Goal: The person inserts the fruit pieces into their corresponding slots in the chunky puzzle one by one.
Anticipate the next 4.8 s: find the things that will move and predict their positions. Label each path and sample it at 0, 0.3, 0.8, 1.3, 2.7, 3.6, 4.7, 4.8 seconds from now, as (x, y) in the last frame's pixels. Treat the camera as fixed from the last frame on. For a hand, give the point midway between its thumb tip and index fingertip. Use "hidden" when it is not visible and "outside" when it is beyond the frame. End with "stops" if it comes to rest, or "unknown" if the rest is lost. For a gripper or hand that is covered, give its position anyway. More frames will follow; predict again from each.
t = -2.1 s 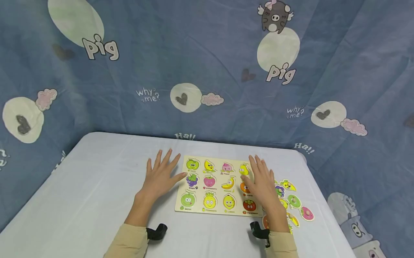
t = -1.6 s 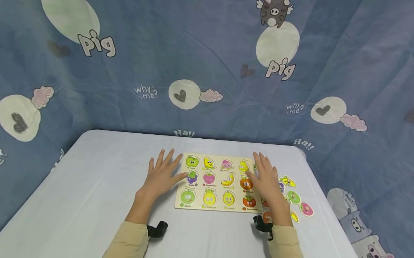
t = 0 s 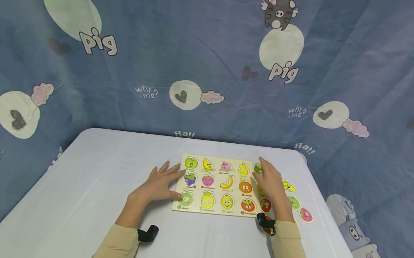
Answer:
green apple puzzle piece: (259, 169) (259, 169) (259, 169) (259, 169) (258, 169) (257, 167) (250, 166) (249, 167)

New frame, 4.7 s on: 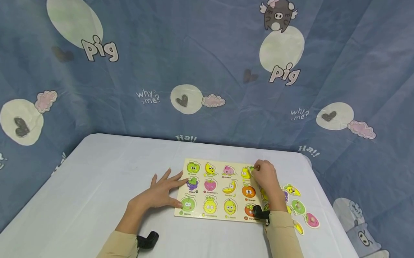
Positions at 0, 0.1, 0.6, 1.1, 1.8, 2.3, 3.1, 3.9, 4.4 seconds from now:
green apple puzzle piece: (252, 170) (252, 170) (250, 171) (247, 170) (243, 171) (241, 171) (236, 171) (231, 171) (228, 170)
right hand: (248, 169) (247, 169) (244, 169) (242, 170) (238, 171) (236, 170) (232, 170) (227, 170) (223, 170)

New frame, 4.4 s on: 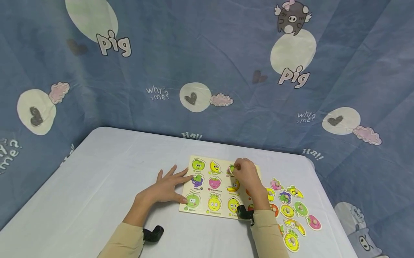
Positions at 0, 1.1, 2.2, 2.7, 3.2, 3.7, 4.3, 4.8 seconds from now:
green apple puzzle piece: (233, 169) (225, 169) (218, 168) (215, 167) (211, 166) (207, 165) (203, 164) (201, 165)
right hand: (228, 169) (220, 169) (214, 168) (211, 167) (207, 166) (205, 166) (200, 165) (197, 165)

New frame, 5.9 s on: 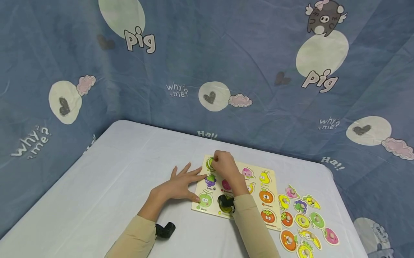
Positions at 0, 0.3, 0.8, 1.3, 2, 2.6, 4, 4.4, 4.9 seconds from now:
right hand: (209, 162) (208, 162) (208, 162) (207, 162) (206, 162) (212, 161) (226, 161) (230, 162) (235, 162)

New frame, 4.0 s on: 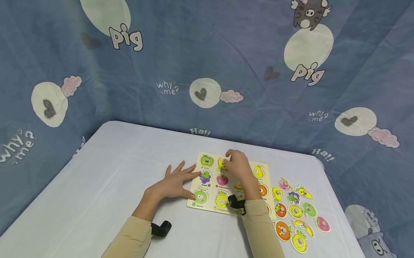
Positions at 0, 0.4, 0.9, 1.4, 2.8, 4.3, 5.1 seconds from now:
right hand: (219, 158) (223, 158) (228, 158) (233, 160) (248, 162) (265, 168) (273, 174)

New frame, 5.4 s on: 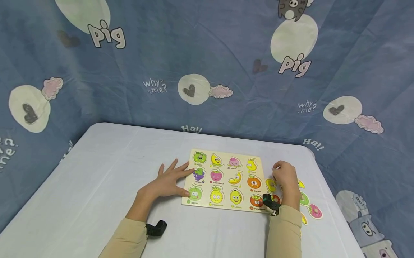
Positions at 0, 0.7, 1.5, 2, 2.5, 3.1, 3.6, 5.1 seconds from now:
pink peach puzzle piece: hidden (276, 175) (274, 172) (271, 169) (269, 166) (265, 164) (259, 163) (242, 161)
right hand: (268, 170) (269, 174) (266, 171) (263, 168) (261, 167) (258, 164) (252, 164) (236, 163)

